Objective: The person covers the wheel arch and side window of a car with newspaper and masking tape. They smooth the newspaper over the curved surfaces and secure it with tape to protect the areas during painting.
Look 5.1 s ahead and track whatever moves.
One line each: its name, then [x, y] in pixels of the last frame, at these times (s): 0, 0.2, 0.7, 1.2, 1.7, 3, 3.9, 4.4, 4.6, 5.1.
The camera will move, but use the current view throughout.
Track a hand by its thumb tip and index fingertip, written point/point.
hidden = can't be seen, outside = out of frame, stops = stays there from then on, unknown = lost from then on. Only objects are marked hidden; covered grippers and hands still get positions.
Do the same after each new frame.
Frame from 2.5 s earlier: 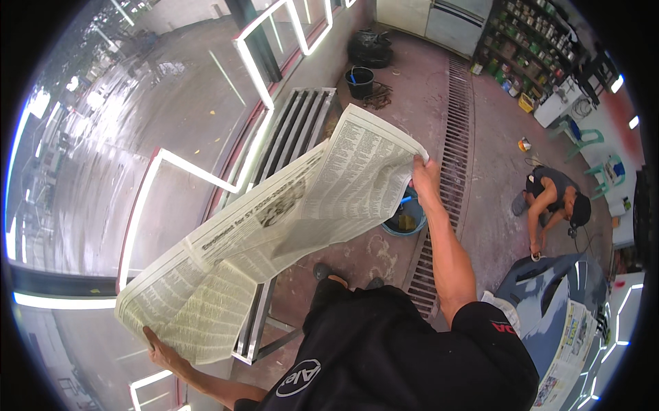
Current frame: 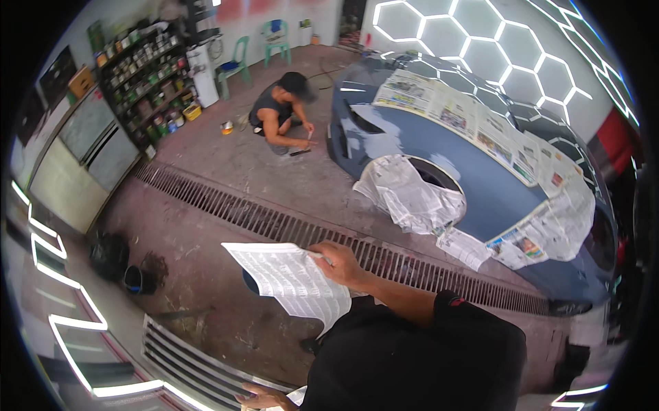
newspaper sheet with dense text columns: [297, 281] [329, 284] [464, 286] [535, 288] [565, 295] [597, 274] [602, 258] [603, 255] stops
roll of masking tape: hidden [255, 332] [472, 245] [554, 249] [581, 249] [584, 246] [604, 244] [603, 240] stops
left hand: [242, 385]/[234, 395] [297, 310]/[264, 306] [476, 272]/[475, 265] [550, 270]/[549, 265] [579, 265]/[577, 262] [587, 252]/[585, 252] [602, 250]/[606, 242] [601, 245]/[606, 239] [599, 244]/[601, 239] [602, 241]/[600, 240]
right hand: [314, 259]/[310, 250] [349, 282]/[340, 272] [468, 275]/[465, 270] [525, 314]/[524, 314] [548, 342]/[547, 343] [610, 286]/[611, 286] [604, 245]/[606, 242] [608, 245]/[608, 243] [611, 242]/[611, 241] [612, 241]/[613, 241]

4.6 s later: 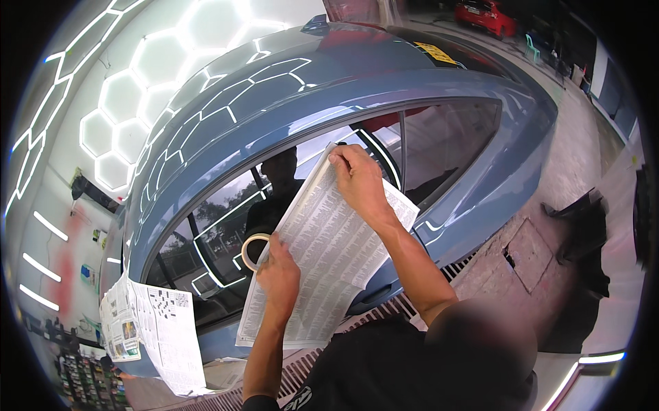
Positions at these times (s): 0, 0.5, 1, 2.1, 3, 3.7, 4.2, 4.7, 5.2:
newspaper sheet with dense text columns: [324, 252] [321, 251] [305, 269] [289, 304] outside outside outside outside outside
roll of masking tape: [259, 252] [257, 249] [227, 302] [245, 347] outside hidden hidden outside outside
left hand: [285, 246]/[274, 231] [282, 231]/[277, 233] [247, 300]/[231, 283] [255, 326]/[252, 327] outside unknown
right hand: [334, 157]/[334, 154] [336, 145]/[346, 130] [291, 209]/[305, 179] [254, 327]/[235, 315] outside outside outside outside [139, 409]/[133, 406]

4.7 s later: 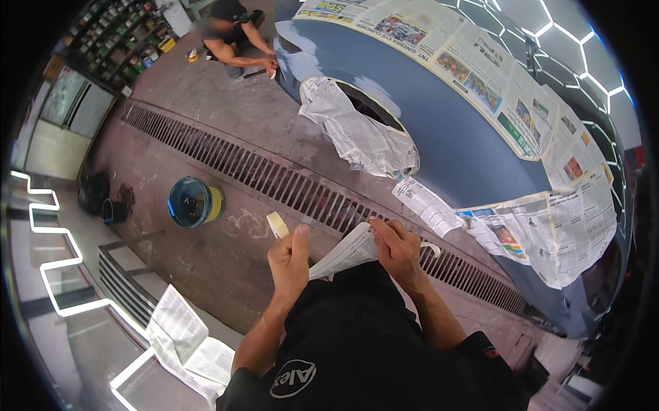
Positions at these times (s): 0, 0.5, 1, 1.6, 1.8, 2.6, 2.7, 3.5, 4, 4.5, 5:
newspaper sheet with dense text columns: [350, 252] [340, 152] [327, 123] [319, 126] [318, 134] [318, 118] [321, 117] [348, 123] [355, 118] stops
roll of masking tape: [278, 226] [278, 145] stops
left hand: [304, 230]/[310, 251] [297, 151]/[301, 144] [287, 146]/[290, 132] [314, 119]/[313, 126] [320, 124]/[327, 123] [311, 84]/[317, 82] [308, 82]/[313, 79] [353, 97]/[354, 94] [362, 95]/[356, 91] [369, 96]/[360, 90] [369, 94]/[360, 89]
right hand: [377, 231]/[373, 219] [362, 152]/[358, 133] [358, 124]/[356, 112] [330, 127]/[324, 118] [328, 128]/[324, 117] [342, 130]/[347, 125] [348, 125]/[352, 123] [372, 112]/[379, 111] [387, 117]/[393, 122] [388, 113]/[397, 122] [388, 111]/[399, 121]

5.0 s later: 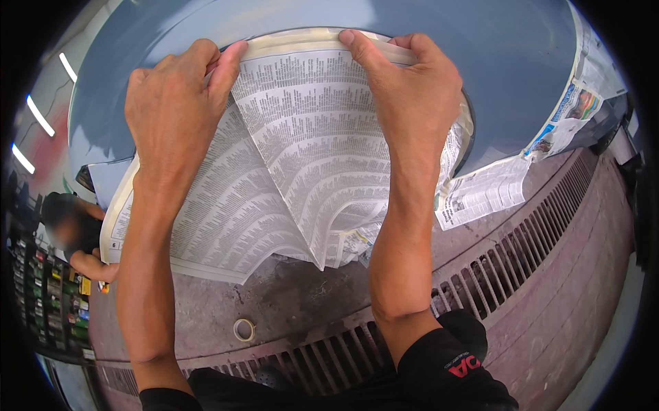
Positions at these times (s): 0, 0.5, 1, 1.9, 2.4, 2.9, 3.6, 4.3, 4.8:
newspaper sheet with dense text columns: [278, 159] [302, 153] [332, 134] [351, 138] [364, 140] [369, 144] [380, 141] [393, 141] [245, 166]
left hand: [244, 52]/[211, 70] [245, 56]/[199, 78] [314, 82]/[328, 50] [326, 66]/[378, 58] [361, 85]/[390, 56] [370, 74]/[396, 66] [380, 65]/[396, 64] [368, 101]/[408, 91] [174, 157]/[145, 140]
right hand: [341, 44]/[387, 55] [416, 58]/[428, 70] [449, 69]/[434, 80] [434, 70]/[412, 73] [429, 84]/[421, 96] [418, 99]/[423, 98] [426, 70]/[414, 68] [439, 78]/[429, 85] [307, 90]/[318, 68]

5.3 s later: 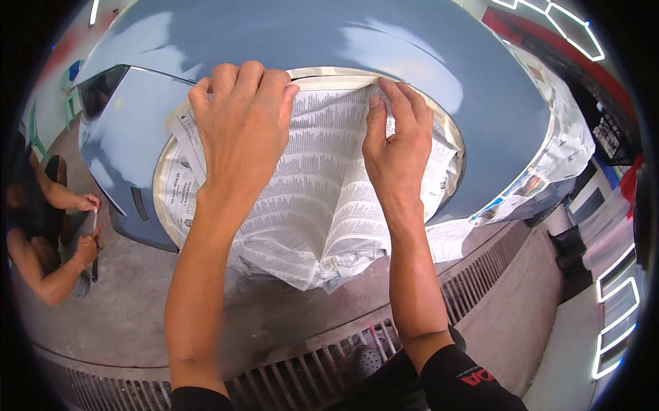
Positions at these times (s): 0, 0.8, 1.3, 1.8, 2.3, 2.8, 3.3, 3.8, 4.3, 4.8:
newspaper sheet with dense text columns: [314, 180] [322, 174] [309, 187] [277, 179] [271, 182] [270, 183] [269, 190] [273, 196] [269, 200] [259, 199]
left hand: [292, 91]/[280, 86] [303, 84]/[281, 87] [305, 83]/[283, 83] [210, 118]/[173, 104] [210, 131]/[206, 128] [211, 128]/[226, 131] [211, 121]/[230, 133] [211, 116]/[222, 115] [205, 112]/[224, 123] [207, 122]/[218, 155]
right hand: [378, 101]/[382, 84] [365, 105]/[378, 83] [337, 108]/[341, 80] [329, 111]/[327, 81] [301, 117]/[289, 85] [292, 118]/[273, 84] [282, 118]/[258, 88] [258, 114]/[238, 98] [251, 114]/[231, 99] [254, 116]/[233, 100]

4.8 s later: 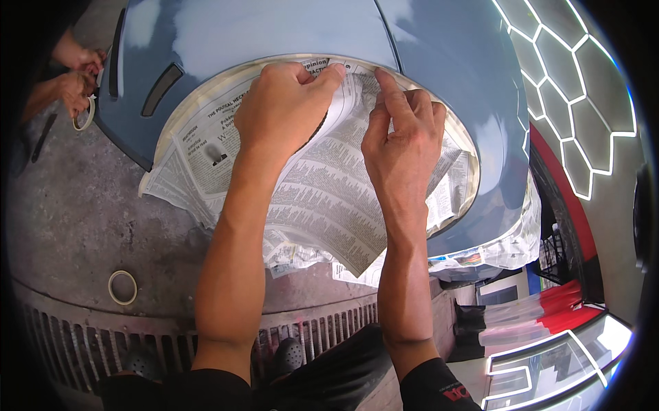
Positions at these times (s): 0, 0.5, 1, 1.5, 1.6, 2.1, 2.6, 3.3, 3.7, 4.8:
newspaper sheet with dense text columns: [335, 180] [332, 183] [330, 175] [349, 152] [353, 153] [348, 154] [350, 131] [355, 154] [364, 141] [369, 163]
roll of masking tape: [123, 288] [123, 288] [123, 288] [123, 288] [123, 288] [123, 288] [123, 288] [123, 288] [123, 288] [251, 211]
left hand: [339, 73]/[312, 107] [309, 116]/[290, 116] [334, 185]/[315, 150] [330, 187]/[308, 146] [328, 187]/[306, 146] [329, 185]/[309, 144] [326, 184]/[311, 143] [333, 181]/[310, 140] [230, 229]/[212, 212] [272, 220]/[261, 195]
right hand: [384, 107]/[380, 78] [357, 98]/[364, 73] [344, 84]/[358, 69] [403, 113]/[418, 98] [413, 115]/[425, 104] [408, 141]/[413, 133] [328, 163]/[337, 139] [345, 193]/[348, 187] [314, 160]/[313, 146] [277, 199]/[277, 187]

